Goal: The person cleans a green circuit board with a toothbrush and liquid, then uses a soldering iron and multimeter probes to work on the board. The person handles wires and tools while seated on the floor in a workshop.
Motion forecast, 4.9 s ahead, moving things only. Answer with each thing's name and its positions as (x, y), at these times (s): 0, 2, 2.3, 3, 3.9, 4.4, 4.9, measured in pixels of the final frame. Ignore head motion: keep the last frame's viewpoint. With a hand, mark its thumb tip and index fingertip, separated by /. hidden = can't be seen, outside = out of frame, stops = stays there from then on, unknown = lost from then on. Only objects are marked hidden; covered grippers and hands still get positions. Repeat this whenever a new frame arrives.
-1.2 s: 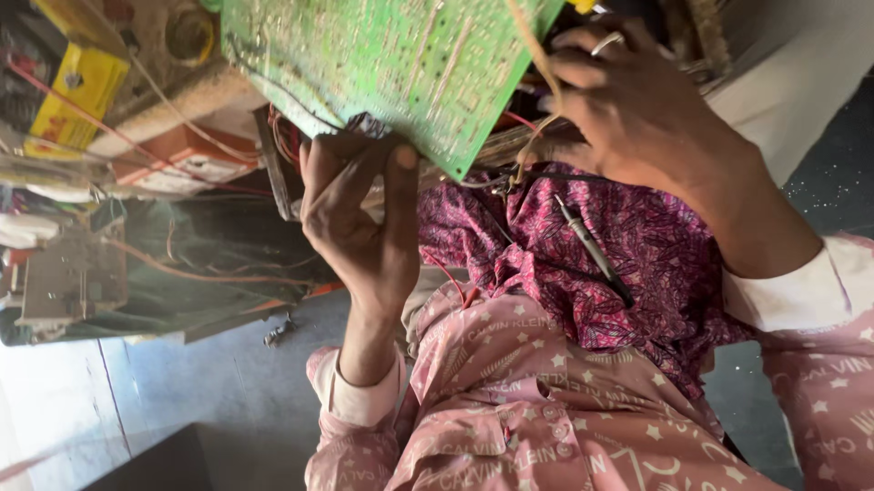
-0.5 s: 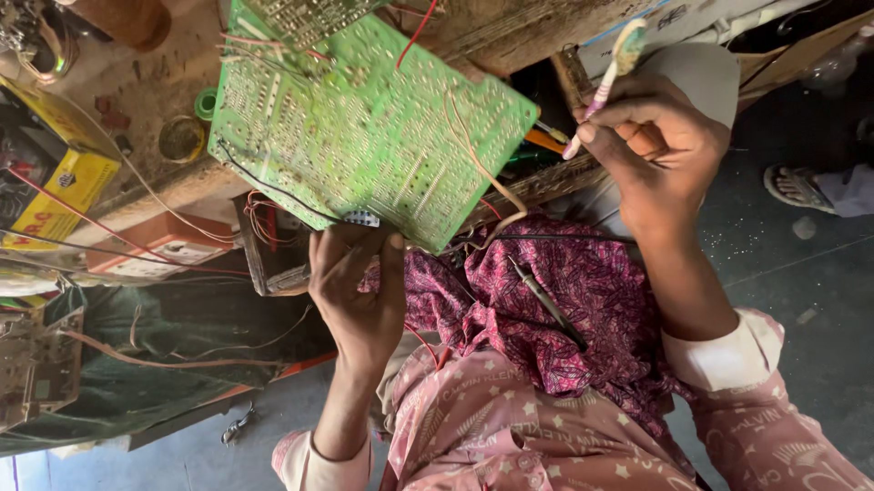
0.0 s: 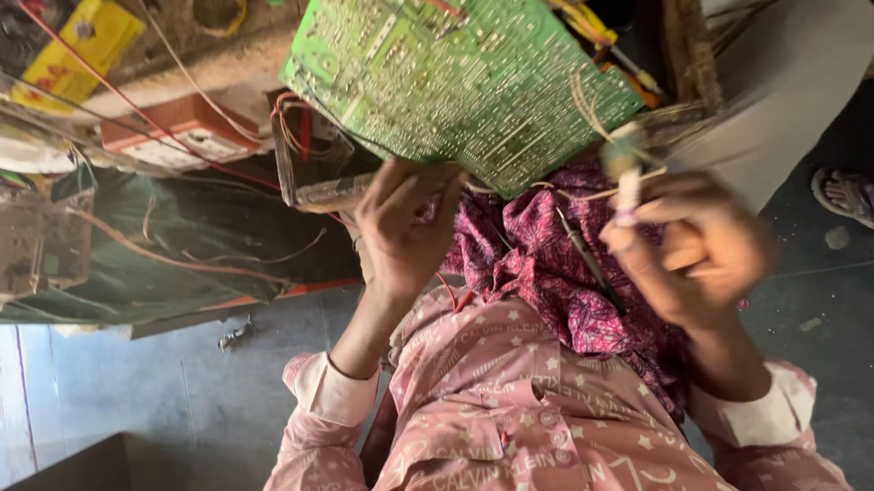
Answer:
green circuit board: (457, 75) (449, 92) stops
white and purple toothbrush: (627, 202) (639, 222) (652, 237) (531, 287) (613, 272) (665, 219) (706, 178)
small orange bottle: hidden hidden (203, 152) (486, 277) (485, 268) (479, 269) (470, 253)
right hand: (621, 229)/(643, 208) (623, 250)/(626, 224) (607, 254)/(625, 238) (544, 285)/(520, 247) (600, 223)/(566, 204) unknown

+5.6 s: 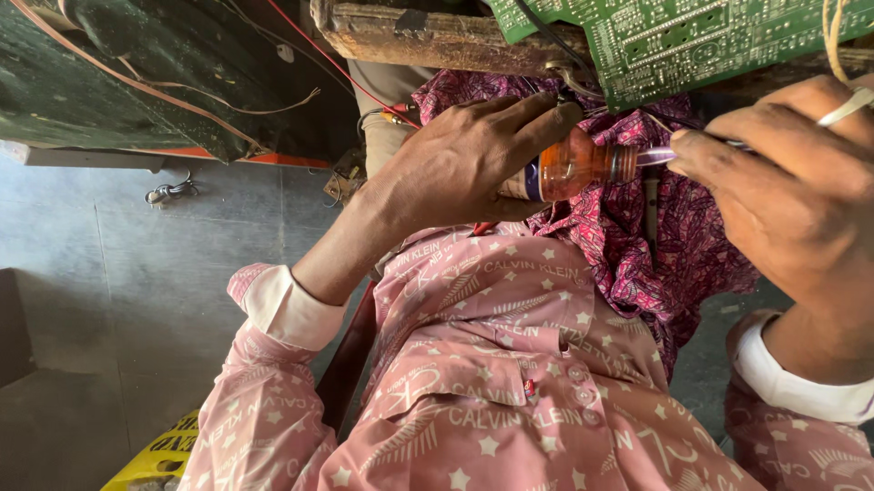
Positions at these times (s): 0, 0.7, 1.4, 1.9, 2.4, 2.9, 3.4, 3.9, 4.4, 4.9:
green circuit board: (676, 33) (676, 33) outside outside outside (671, 24) (671, 24) (671, 24) (668, 8) (666, 3)
white and purple toothbrush: (666, 155) (706, 138) (695, 100) (657, 119) (649, 133) (658, 163) (627, 164) (684, 158) (756, 96) (743, 117)
small orange bottle: (567, 166) (548, 141) (542, 113) (539, 109) (531, 110) (532, 161) (547, 174) (535, 153) (529, 116) (521, 115)
left hand: (550, 209)/(570, 102) (538, 186)/(544, 71) (536, 162)/(570, 13) (540, 154)/(567, 5) (535, 152)/outside (514, 200)/(570, 91) (514, 192)/(591, 98) (527, 202)/(579, 72) (527, 167)/(564, 17) (525, 157)/(566, 17)
right hand: (682, 152)/(681, 140) (767, 159)/(777, 127) (745, 126)/(762, 117) (682, 139)/(692, 150) (686, 150)/(694, 158) (689, 173)/(700, 153) (661, 161)/(643, 161) (728, 169)/(741, 150) (760, 130)/(774, 117) (715, 152)/(714, 157)

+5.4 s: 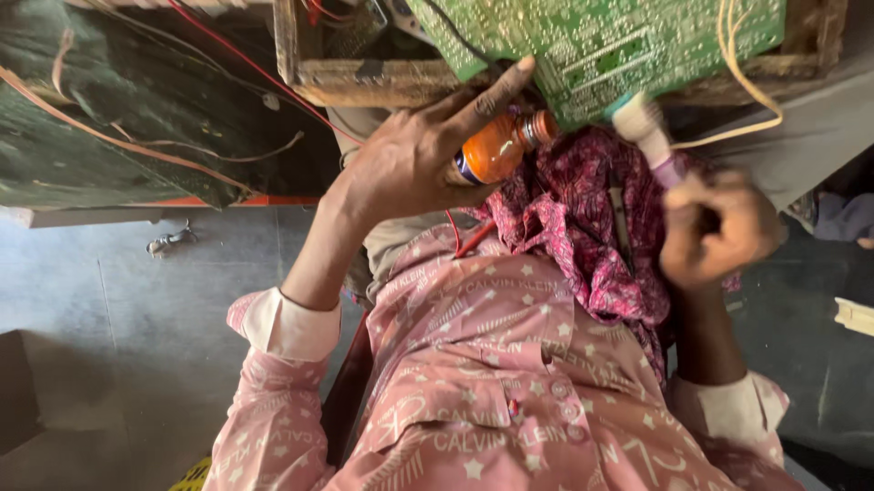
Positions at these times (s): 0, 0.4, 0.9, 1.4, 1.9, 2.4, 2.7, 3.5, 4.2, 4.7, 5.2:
green circuit board: (601, 38) (598, 56) (593, 27) (596, 45) (593, 41) (591, 27) (588, 46) (602, 40) (602, 27) (605, 33) (605, 16)
white and purple toothbrush: (665, 164) (683, 131) (681, 104) (662, 91) (658, 107) (656, 120) (642, 91) (624, 109) (639, 98) (627, 111) (628, 133)
small orange bottle: (493, 149) (492, 150) (494, 148) (495, 148) (501, 144) (511, 139) (508, 139) (511, 140) (511, 139) stops
left hand: (495, 190)/(521, 62) (501, 190)/(519, 62) (505, 184)/(526, 54) (506, 190)/(527, 54) (509, 183)/(528, 53) (516, 167)/(526, 44) (515, 166)/(523, 49) (514, 176)/(526, 41) (515, 178)/(530, 40) (520, 179)/(537, 29) (518, 178)/(526, 40)
right hand: (662, 185)/(665, 192) (683, 169)/(690, 175) (677, 145)/(682, 151) (668, 141)/(679, 148) (662, 140)/(673, 150) (656, 142)/(672, 150) (647, 128)/(660, 136) (629, 135)/(644, 142) (651, 137)/(668, 148) (633, 139)/(650, 152) (628, 148)/(642, 158)

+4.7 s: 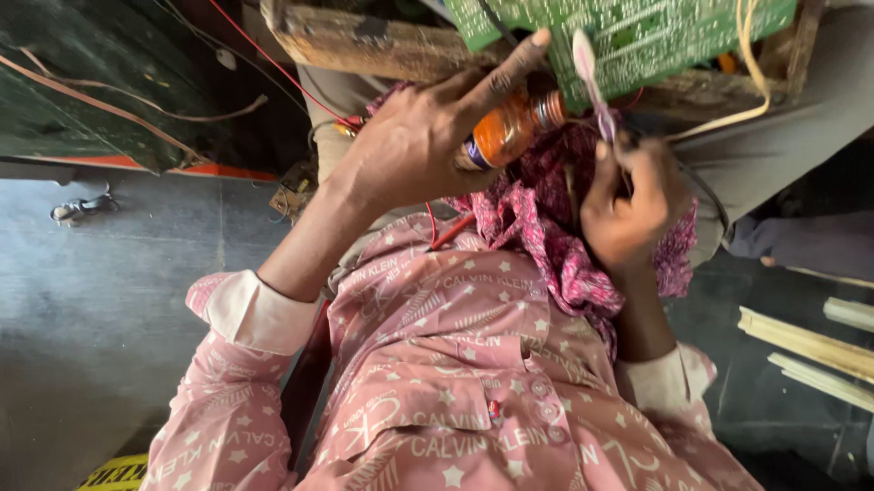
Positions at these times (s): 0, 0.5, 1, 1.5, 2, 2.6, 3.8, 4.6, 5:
green circuit board: (617, 33) (618, 16) (617, 13) (622, 5) (617, 12) (608, 24) outside outside (593, 1)
white and purple toothbrush: (605, 120) (604, 142) (641, 137) (642, 169) (631, 176) (652, 132) (628, 123) (683, 85) (580, 140)
left hand: (500, 175)/(545, 20) (498, 173)/(529, 31) (501, 175)/(537, 29) (505, 169)/(538, 30) (502, 172)/(531, 36) (498, 172)/(537, 31) (494, 163)/(533, 33) (501, 157)/(527, 39) (499, 162)/(532, 41)
right hand: (608, 148)/(622, 162) (602, 156)/(615, 167) (642, 170)/(656, 154) (651, 190)/(658, 183) (646, 189)/(649, 185) (655, 176)/(658, 169) (633, 161)/(625, 155) (655, 132)/(649, 147) (616, 158)/(611, 164)

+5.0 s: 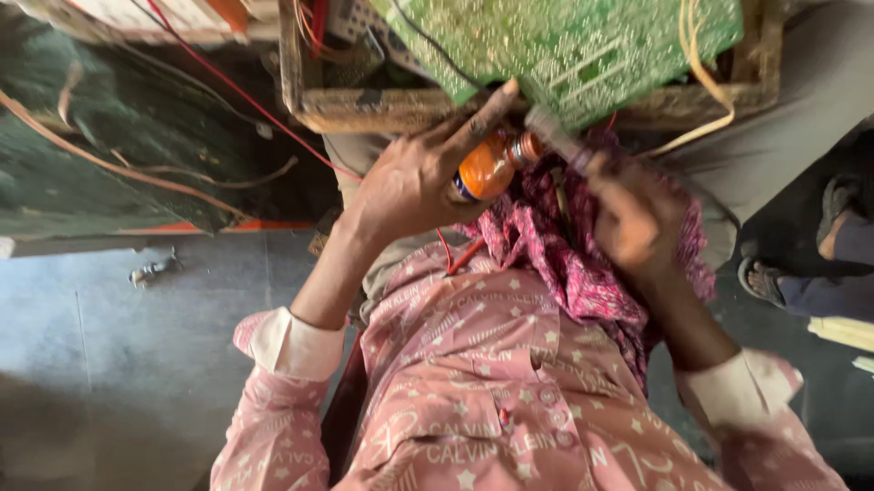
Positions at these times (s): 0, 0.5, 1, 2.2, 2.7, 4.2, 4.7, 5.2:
green circuit board: (560, 41) (567, 48) (568, 61) (571, 59) (561, 79) (572, 63) (562, 72) (569, 67)
white and purple toothbrush: (580, 158) (583, 173) (592, 132) (616, 182) (679, 156) (600, 127) (597, 109) (607, 111)
right hand: (619, 170)/(614, 177) (612, 183)/(605, 180) (610, 162)/(611, 159) (654, 198)/(638, 188) (689, 177)/(681, 160) (625, 155)/(617, 135) (624, 151)/(618, 124) (627, 148)/(627, 120)

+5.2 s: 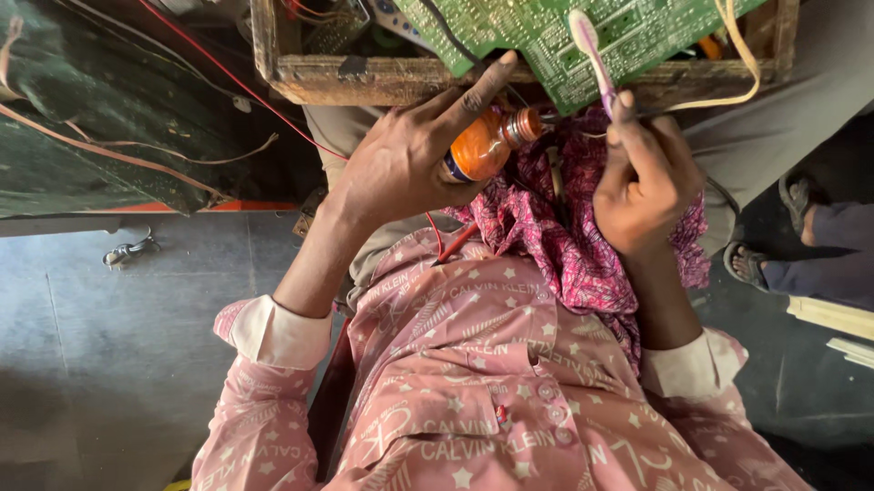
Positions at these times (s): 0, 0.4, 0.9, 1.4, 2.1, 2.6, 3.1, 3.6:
green circuit board: (574, 33) (574, 22) (565, 12) (559, 30) outside stops
white and purple toothbrush: (606, 87) (629, 104) (623, 136) (673, 100) (765, 42) outside (766, 12) (766, 12)
small orange bottle: (479, 146) (479, 150) (479, 151) (472, 151) (463, 164) (460, 180) (488, 180) (536, 175)
left hand: (494, 170)/(504, 52) (498, 173)/(505, 59) (491, 175)/(498, 64) (486, 177)/(499, 60) (464, 198)/(488, 79) (460, 219)/(489, 100) (495, 223)/(521, 84) (548, 230)/(578, 66)
right hand: (625, 128)/(626, 98) (647, 145)/(637, 125) (642, 159)/(636, 152) (665, 147)/(654, 143) (769, 91)/(777, 69) (710, 24)/(711, 44) outside (593, 179)/(601, 123)

